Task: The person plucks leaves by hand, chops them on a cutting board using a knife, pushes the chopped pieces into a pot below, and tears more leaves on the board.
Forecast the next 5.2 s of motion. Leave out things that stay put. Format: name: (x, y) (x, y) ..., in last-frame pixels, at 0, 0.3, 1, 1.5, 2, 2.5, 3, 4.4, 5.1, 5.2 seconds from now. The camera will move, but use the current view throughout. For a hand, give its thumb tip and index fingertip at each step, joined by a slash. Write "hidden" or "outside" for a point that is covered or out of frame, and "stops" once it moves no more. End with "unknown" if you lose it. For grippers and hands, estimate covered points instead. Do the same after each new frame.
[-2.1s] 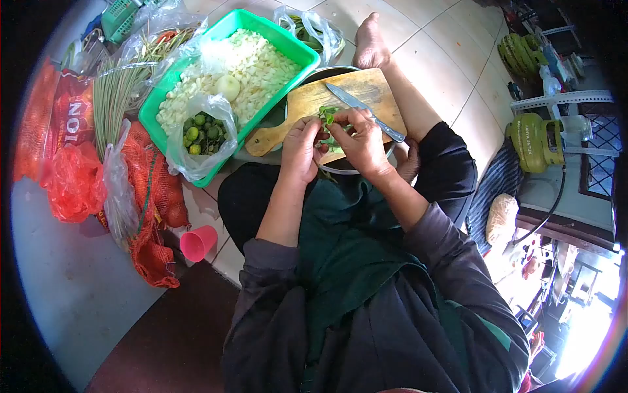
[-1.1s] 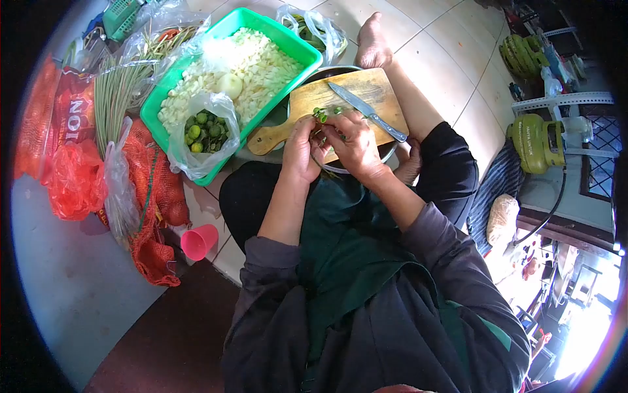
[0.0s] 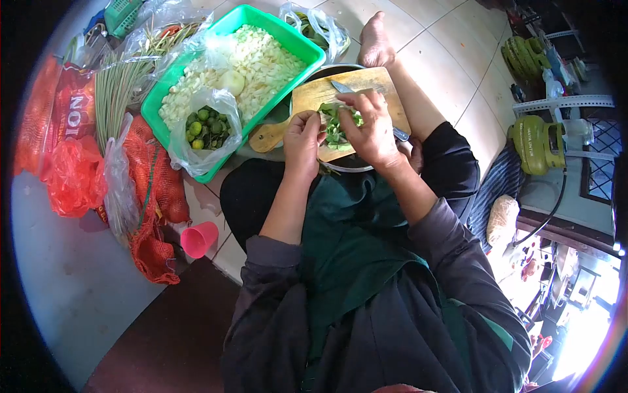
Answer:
thin leafy sprig: (325, 114) (327, 115) (326, 113) (321, 121) (318, 113) (326, 115) (324, 118) (296, 133) (310, 111) (315, 99)
left hand: (317, 114)/(318, 114) (323, 118)/(318, 115) (324, 120)/(319, 117) (326, 121)/(323, 117) (311, 111)/(311, 111) (319, 114)/(320, 113) (319, 115)/(320, 116) (281, 105)/(286, 108) (270, 104)/(287, 87) (290, 107)/(298, 91)
right hand: (343, 113)/(341, 99) (338, 121)/(335, 107) (335, 120)/(337, 113) (330, 130)/(331, 126) (355, 115)/(357, 109) (335, 117)/(334, 109) (335, 120)/(334, 115) (327, 132)/(328, 127) (344, 129)/(343, 123) (351, 125)/(348, 120)

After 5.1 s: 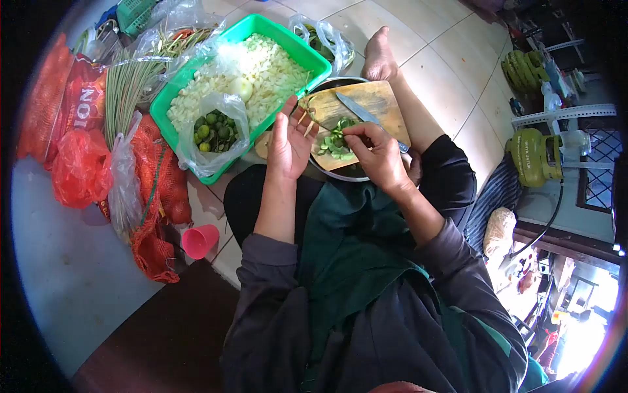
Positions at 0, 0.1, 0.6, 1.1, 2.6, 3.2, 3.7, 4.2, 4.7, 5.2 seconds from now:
kitchen knife: (371, 121) (371, 121) (371, 121) (371, 121) (371, 121) (371, 121) (371, 121) (371, 121) (374, 123) (415, 137)
thin leafy sprig: (316, 120) (321, 109) (311, 115) (314, 115) (291, 85) (264, 63) (151, 45) hidden hidden hidden
pile of plucked green leaves: (338, 141) (338, 141) (338, 141) (338, 141) (338, 141) (338, 141) (338, 141) (338, 141) (338, 141) (360, 135)
left hand: (279, 111)/(295, 96) (297, 115)/(305, 101) (308, 124)/(305, 112) (312, 122)/(307, 114) (291, 101)/(288, 93) (266, 83)/(264, 75) (152, 50)/(141, 40) (299, 126)/(297, 121) (358, 162)/(356, 151) (369, 145)/(370, 127)
right hand: (348, 138)/(347, 133) (354, 134)/(351, 129) (339, 143)/(332, 139) (336, 146)/(329, 144) (343, 218)/(343, 211) (342, 214)/(343, 210) (339, 212)/(343, 209) (360, 196)/(357, 188) (385, 139)/(386, 130) (417, 154)/(418, 140)

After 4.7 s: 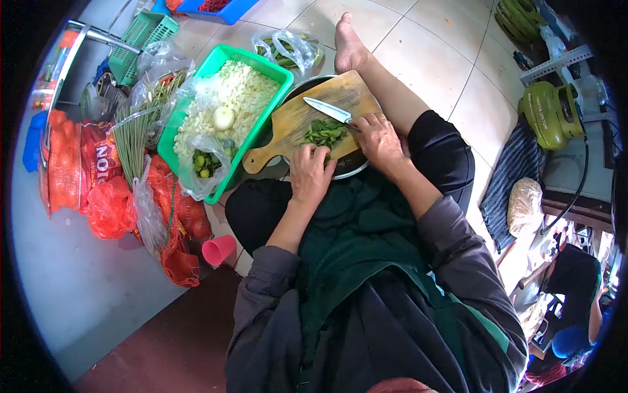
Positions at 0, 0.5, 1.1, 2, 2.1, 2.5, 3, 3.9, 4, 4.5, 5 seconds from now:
kitchen knife: (345, 117) (392, 121) (376, 128) (366, 118) stops
pile of plucked green leaves: (324, 135) (331, 134) (312, 113) (291, 121) (317, 109) (330, 110) stops
small stack of green leaves: hidden hidden hidden hidden hidden hidden (357, 138) (363, 139) (364, 137) (362, 119) (365, 128)
left hand: (333, 161)/(326, 151) (338, 142)/(332, 125) (316, 118)/(310, 99) (327, 112)/(328, 106) (326, 106)/(325, 101) (343, 133)/(340, 127) (352, 153)/(356, 147) (314, 102)/(316, 93) (317, 97)/(318, 89) (360, 123)/(356, 120) (362, 136)/(355, 129)
right hand: (356, 132)/(356, 123) (393, 140)/(393, 124) (383, 141)/(383, 124) (373, 135)/(369, 122) (371, 134)/(368, 122) (361, 137)/(359, 129) (361, 141)/(361, 133) (367, 140)/(363, 131) (368, 138)/(364, 129) (372, 137)/(368, 124) (370, 131)/(373, 125)

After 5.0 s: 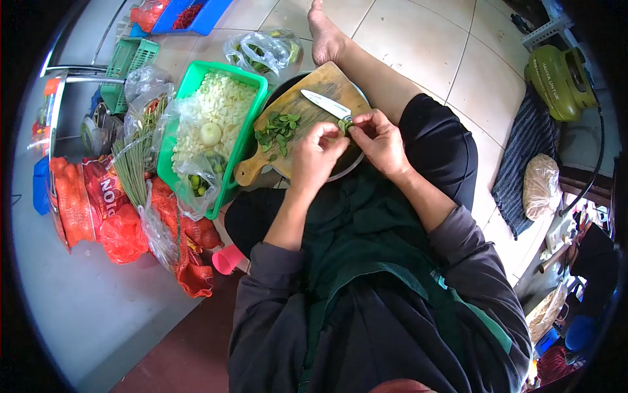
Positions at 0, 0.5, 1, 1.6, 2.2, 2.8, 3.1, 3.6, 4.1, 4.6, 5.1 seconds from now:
small stack of green leaves: (344, 127) (344, 130) (343, 134) (340, 141) (341, 138) (338, 141) (337, 141) (347, 130) (342, 134) (341, 136) (347, 132)
left hand: (342, 136)/(334, 130) (293, 119)/(291, 112) (279, 111)/(280, 107) (334, 134)/(332, 132) (327, 135)/(328, 134) (334, 136)/(334, 133) (334, 139)/(332, 134) (318, 133)/(314, 127) (328, 130)/(322, 130) (330, 131)/(323, 131) (329, 136)/(322, 129)
right hand: (351, 129)/(354, 121) (349, 134)/(353, 126) (347, 135)/(346, 128) (347, 141)/(341, 132) (347, 131)/(346, 127) (346, 139)/(345, 131) (342, 142)/(342, 134) (350, 133)/(343, 128) (347, 133)/(347, 123) (344, 142)/(345, 132) (350, 130)/(351, 126)

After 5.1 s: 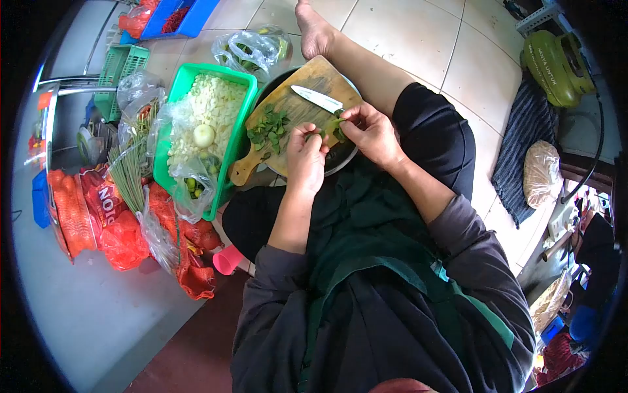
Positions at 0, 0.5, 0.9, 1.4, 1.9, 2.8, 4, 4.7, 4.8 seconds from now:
left hand: (320, 131)/(313, 124) (321, 133)/(321, 128) (308, 122)/(303, 121) (332, 127)/(333, 127) (338, 132)/(334, 135) (328, 135)/(324, 134) (256, 146)/(254, 140) (253, 158)/(250, 149) (255, 158)/(251, 148)
right hand: (342, 124)/(343, 119) (340, 131)/(340, 123) (339, 126)/(338, 112) (341, 125)/(343, 113) (337, 128)/(339, 120) (338, 135)/(338, 126) (338, 132)/(341, 124) (339, 137)/(341, 128) (339, 137)/(340, 128)

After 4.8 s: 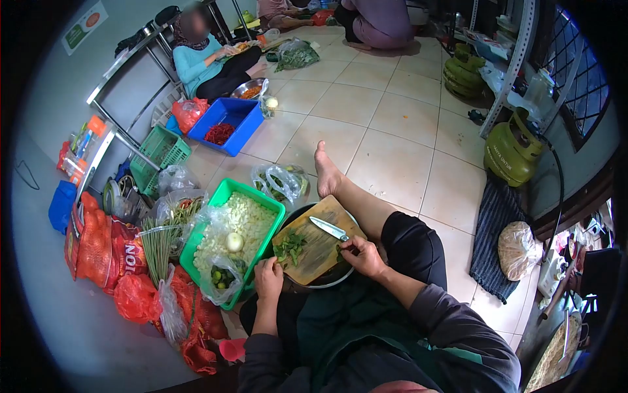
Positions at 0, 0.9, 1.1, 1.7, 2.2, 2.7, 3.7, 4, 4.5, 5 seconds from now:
left hand: (277, 266)/(275, 259) (286, 266)/(277, 256) (281, 266)/(275, 256) (285, 259)/(279, 250) (298, 263)/(289, 261) (299, 266)/(293, 266) (338, 257)/(332, 255) (335, 258)/(327, 251) (333, 258)/(332, 256) (334, 256)/(332, 254)

